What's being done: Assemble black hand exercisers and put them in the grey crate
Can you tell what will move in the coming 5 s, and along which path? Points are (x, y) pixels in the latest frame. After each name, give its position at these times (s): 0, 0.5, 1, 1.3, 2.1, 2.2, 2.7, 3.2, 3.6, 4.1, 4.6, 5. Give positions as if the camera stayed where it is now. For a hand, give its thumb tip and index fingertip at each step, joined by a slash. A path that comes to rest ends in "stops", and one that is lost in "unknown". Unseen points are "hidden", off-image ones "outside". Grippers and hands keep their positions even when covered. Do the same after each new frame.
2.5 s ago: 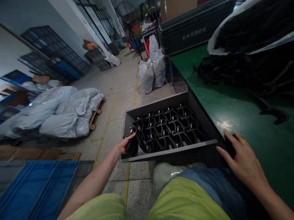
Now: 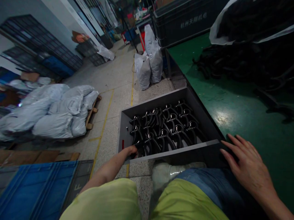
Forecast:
black hand exerciser: (151, 119) (151, 119) (151, 119) (151, 119) (134, 150) (136, 149) (137, 147) (139, 146) (139, 146) hidden hidden hidden
black hand exerciser: (156, 117) (156, 117) (156, 117) (156, 117) (156, 117) (156, 117) (156, 117) (156, 117) (149, 119) (138, 146) (137, 142) (137, 142)

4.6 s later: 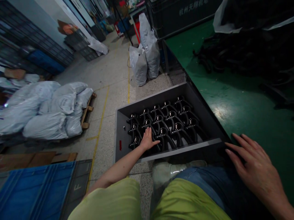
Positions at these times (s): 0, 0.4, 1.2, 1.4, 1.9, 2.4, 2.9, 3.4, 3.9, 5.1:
left hand: (158, 141)/(151, 129) (156, 143)/(152, 129) (161, 151)/(161, 149) (160, 153)/(159, 150) (161, 149)/(159, 149) (154, 141)/(150, 129) (153, 140)/(151, 130) (172, 129)/(171, 121) (164, 136)/(161, 126) outside
right hand: (229, 153)/(225, 144) (230, 153)/(226, 144) (231, 153)/(227, 145) (231, 153)/(227, 145) (231, 153)/(227, 145) (231, 153)/(227, 145) (231, 153)/(227, 145) (230, 153)/(227, 145) (229, 154)/(226, 145) outside

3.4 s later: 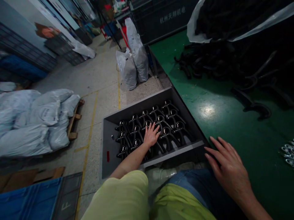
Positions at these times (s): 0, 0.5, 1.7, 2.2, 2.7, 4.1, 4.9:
left hand: (160, 134)/(159, 126) (153, 142)/(149, 132) outside outside unknown
right hand: (207, 157)/(205, 149) (207, 158)/(205, 149) outside unknown

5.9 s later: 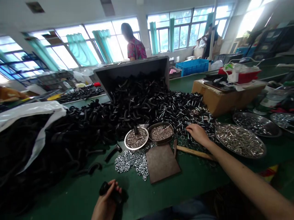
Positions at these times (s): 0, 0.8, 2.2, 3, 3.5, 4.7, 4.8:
black plastic handle with slotted head: (112, 192) (109, 181) (131, 171) (145, 177) (152, 177) (157, 177) (157, 178)
metal spring: hidden (190, 123) (153, 163) (153, 161) (150, 162) (158, 158) (157, 159)
left hand: (115, 184)/(114, 180) (119, 174)/(118, 174) (141, 165)/(141, 164) (151, 171)/(151, 168) (157, 168)/(155, 170) (150, 162)/(161, 173) (152, 164)/(161, 175)
right hand: (188, 129)/(186, 129) (192, 125)/(189, 125) (151, 166)/(153, 163) (152, 163)/(152, 159) (152, 164)/(147, 163) (158, 164)/(158, 167) (157, 165)/(157, 166)

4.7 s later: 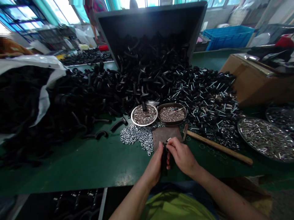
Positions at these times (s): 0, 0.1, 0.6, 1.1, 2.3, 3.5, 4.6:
black plastic handle with slotted head: (164, 158) (164, 159) (157, 157) (152, 152) hidden (158, 144) (162, 146)
metal spring: (168, 141) (167, 141) (161, 141) (145, 138) hidden (160, 137) hidden
adjusting screw with black knob: hidden hidden (196, 114) (185, 118) (156, 143) hidden hidden
small metal pin: hidden hidden hidden hidden hidden (152, 116) (161, 134)
left hand: (159, 143)/(170, 154) (161, 145)/(169, 157) (157, 144)/(163, 152) (148, 139)/(150, 144) unknown
right hand: (168, 146)/(168, 149) (166, 147)/(165, 148) (196, 118)/(194, 113) (187, 121)/(185, 117) (157, 144)/(155, 138) (152, 117)/(152, 119) (163, 133)/(161, 133)

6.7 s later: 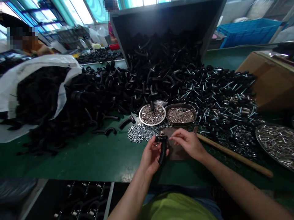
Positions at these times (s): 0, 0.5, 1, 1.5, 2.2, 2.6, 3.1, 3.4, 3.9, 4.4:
black plastic handle with slotted head: (163, 149) (165, 150) (165, 144) (170, 149) (169, 149) (169, 147) (179, 152) (186, 158) (176, 165) (177, 168)
black hooked plastic handle: (106, 131) (106, 131) (106, 131) (106, 131) (106, 131) (106, 131) (106, 131) (108, 130) (155, 148) (162, 151)
metal spring: (163, 133) (166, 134) (171, 135) (175, 141) (175, 142) (174, 140) (182, 135) (183, 138) (173, 139) (173, 140)
wooden-handled hammer: (230, 153) (230, 153) (230, 153) (228, 152) (209, 156) (224, 155) (217, 146) stops
left hand: (155, 136)/(161, 140) (159, 138)/(164, 140) (174, 152)/(169, 138) (174, 157)/(168, 145) (174, 157)/(168, 146) (175, 156)/(167, 145) (165, 147)/(166, 138) (105, 135)/(110, 129) (165, 154)/(158, 145) (178, 158)/(169, 145)
right hand: (174, 138)/(172, 137) (171, 141)/(172, 143) (173, 142)/(174, 143) (206, 143)/(210, 141) (194, 150)/(187, 140) (203, 147)/(200, 137) (179, 144)/(176, 140) (181, 144)/(180, 144) (177, 146)/(171, 146) (177, 153)/(171, 151)

